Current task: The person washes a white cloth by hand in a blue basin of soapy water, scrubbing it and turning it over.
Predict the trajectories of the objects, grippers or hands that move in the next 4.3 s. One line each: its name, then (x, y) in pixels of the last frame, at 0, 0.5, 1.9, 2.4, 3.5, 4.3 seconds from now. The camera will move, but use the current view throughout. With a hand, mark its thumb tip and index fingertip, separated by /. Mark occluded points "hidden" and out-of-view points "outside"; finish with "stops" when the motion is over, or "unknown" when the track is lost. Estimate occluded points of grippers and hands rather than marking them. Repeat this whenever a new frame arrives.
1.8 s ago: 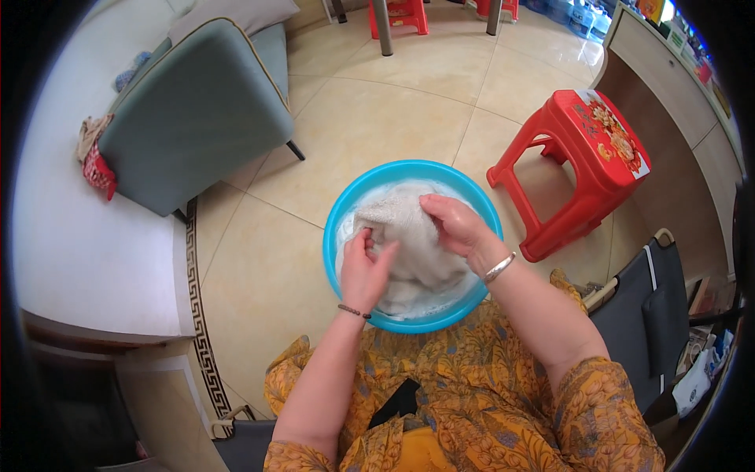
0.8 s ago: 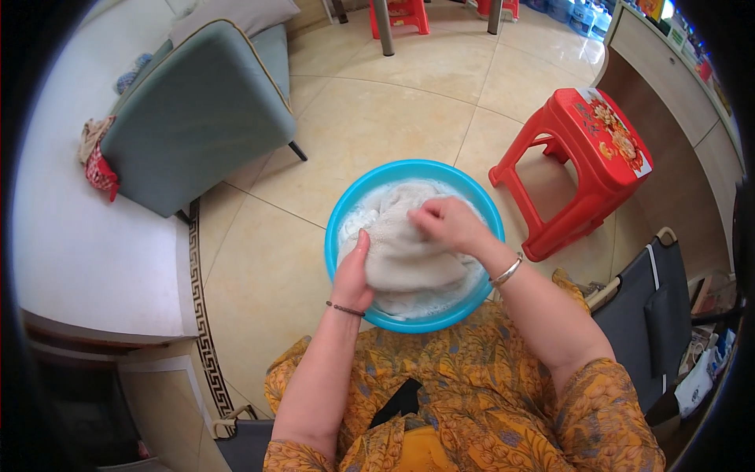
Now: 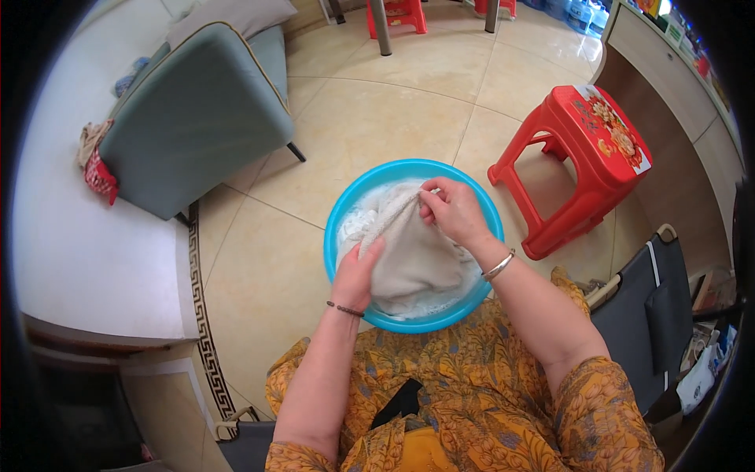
off-white knitted cloth: (412, 248) (410, 253) (404, 251) (405, 249) (405, 247) (422, 231)
left hand: (378, 239)/(384, 234) (373, 239)/(389, 244) (382, 239)/(374, 228) (391, 246)/(382, 230) (347, 233)/(367, 227) (345, 229)/(375, 225)
right hand: (424, 192)/(421, 198) (399, 244)/(409, 249) (402, 227)/(398, 237) (403, 220)/(398, 226) (416, 212)/(422, 212) (366, 260)/(356, 250)

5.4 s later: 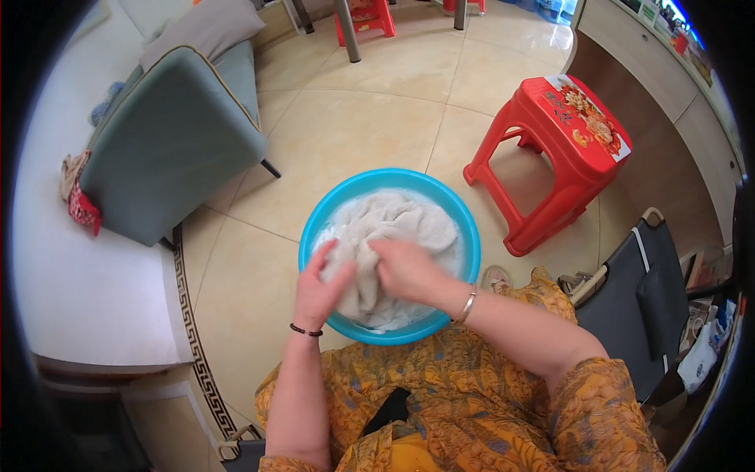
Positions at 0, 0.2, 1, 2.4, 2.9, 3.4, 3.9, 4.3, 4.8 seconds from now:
off-white knitted cloth: (383, 238) (374, 248) (362, 240) (383, 235) (377, 260) (378, 262) (382, 260) (385, 241) (400, 252)
left hand: (343, 264)/(337, 244) (370, 284)/(356, 262) (405, 309)/(400, 283) (334, 263)/(335, 247) (329, 246)/(335, 238) (350, 261)/(347, 254) (360, 283)/(349, 265) (352, 265)/(347, 255) (361, 288)/(337, 256)
right hand: (383, 259)/(371, 249) (396, 261)/(383, 250) (365, 263)/(367, 248) (372, 275)/(355, 257) (374, 215)/(372, 212) (388, 244)/(395, 216) (392, 238)/(393, 219) (374, 264)/(376, 255) (429, 203)/(414, 183)

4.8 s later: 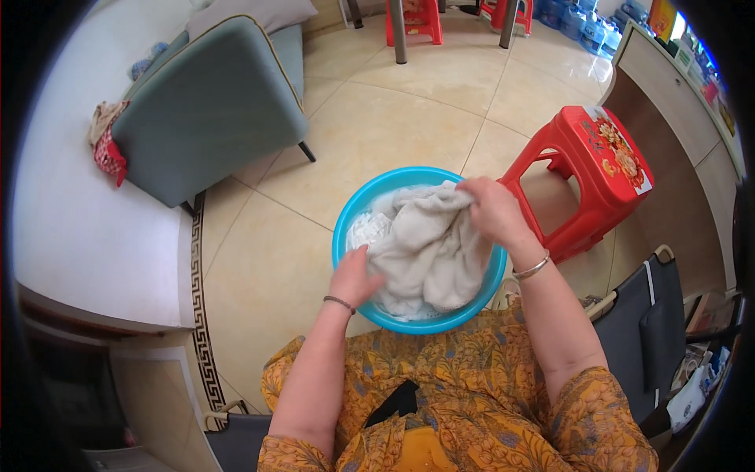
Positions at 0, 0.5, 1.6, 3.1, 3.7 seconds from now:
off-white knitted cloth: (431, 248) (439, 231) (438, 231) (462, 209) (462, 209)
thin white cloth: (369, 230) (369, 230) (389, 223) (423, 214) (435, 232)
left hand: (386, 277)/(368, 242) (386, 270)/(386, 261) (384, 235)/(379, 231) (390, 250)/(382, 223) (443, 279)/(442, 244)
right hand: (467, 204)/(456, 183) (414, 268)/(405, 253) (409, 277)/(408, 267) (413, 188)/(418, 175) (444, 210)/(449, 193)

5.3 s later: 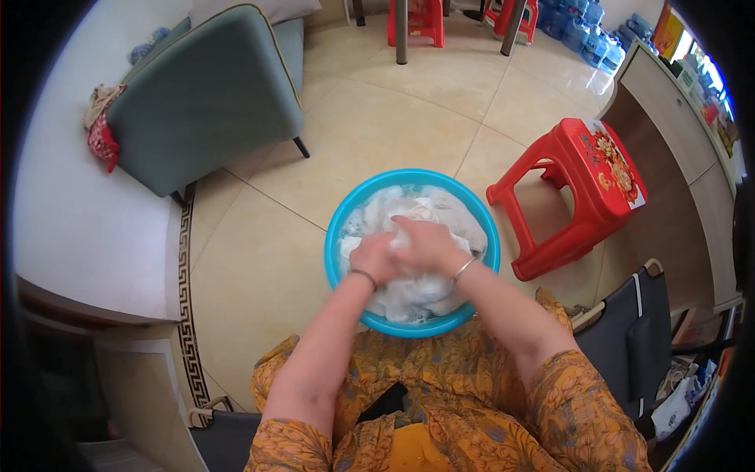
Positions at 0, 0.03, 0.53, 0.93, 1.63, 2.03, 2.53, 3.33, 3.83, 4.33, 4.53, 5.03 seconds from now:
thin white cloth: (403, 245) (404, 248) (409, 255) (408, 262) (394, 244) (403, 238) (400, 248) (402, 233) (407, 229) (397, 227) (400, 234) (400, 246)
left hand: (405, 270)/(396, 244) (405, 271)/(395, 243) (401, 278)/(385, 220) (396, 268)/(402, 239) (389, 253)/(369, 227) (402, 281)/(384, 233) (403, 251)/(394, 246) (367, 245)/(369, 237) (352, 233)/(355, 229) (283, 215)/(293, 209) (289, 220)/(296, 214) (390, 251)/(389, 236)
right hand: (399, 254)/(400, 227) (402, 247)/(402, 218) (408, 239)/(404, 227) (412, 278)/(411, 258) (390, 212)/(393, 214) (420, 239)/(428, 207) (398, 248)/(402, 240) (485, 172)/(456, 176) (490, 154)/(466, 155) (488, 154)/(475, 167) (487, 159)/(463, 174) (435, 195)/(410, 195)

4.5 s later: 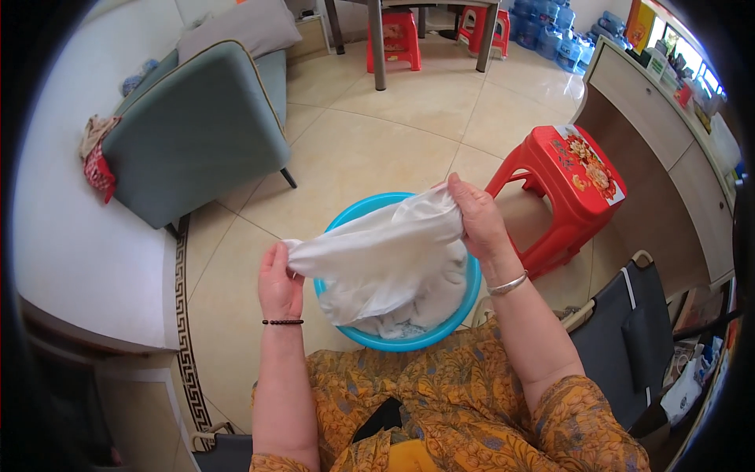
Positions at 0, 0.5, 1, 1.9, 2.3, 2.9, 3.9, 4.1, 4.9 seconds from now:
thin white cloth: (381, 253) (382, 264) (371, 268) (379, 267) (364, 278) (384, 268) (376, 275) (360, 270) (369, 259)
left hand: (280, 246)/(286, 241) (373, 270)/(372, 256) (326, 259)/(325, 240) (361, 337)/(379, 322) (406, 348)/(415, 336) (371, 320)/(367, 309) (330, 259)/(326, 252) (306, 248)/(308, 242) (341, 253)/(350, 227)
right hand: (455, 176)/(435, 192) (409, 214)/(388, 217) (401, 246)/(404, 241) (434, 228)/(432, 214) (391, 248)/(391, 232) (461, 238)/(456, 239) (424, 239)/(420, 239) (394, 319)/(389, 306) (361, 285)/(371, 291)

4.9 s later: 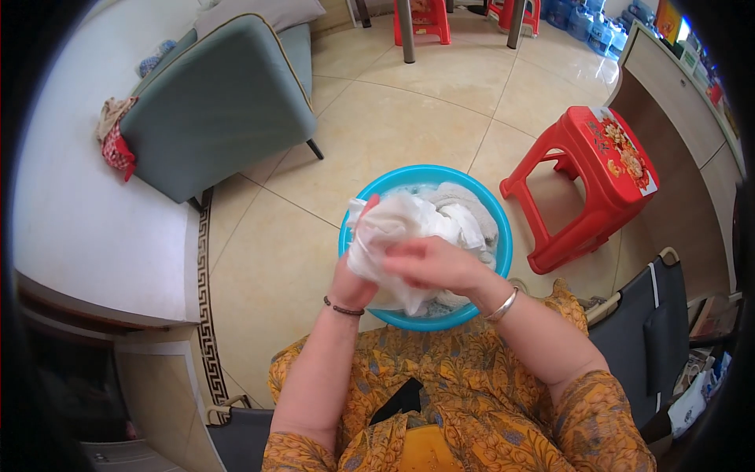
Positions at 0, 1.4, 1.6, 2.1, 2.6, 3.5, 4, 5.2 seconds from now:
thin white cloth: (398, 234) (399, 240) (382, 239) (394, 235) (411, 258) (398, 253) (417, 234) (402, 238)
left hand: (368, 226)/(379, 199) (362, 224)/(375, 212) (327, 216)/(348, 198) (293, 214)/(313, 192) (394, 358)/(394, 349) (382, 262)/(379, 285) (364, 233)/(378, 233) (380, 257)/(359, 213)
right hand: (388, 260)/(398, 266) (417, 221)/(412, 221) (407, 258)/(409, 252) (451, 164)/(443, 168) (461, 241)/(463, 231) (409, 243)/(417, 246) (470, 176)/(458, 180) (426, 219)/(413, 202)

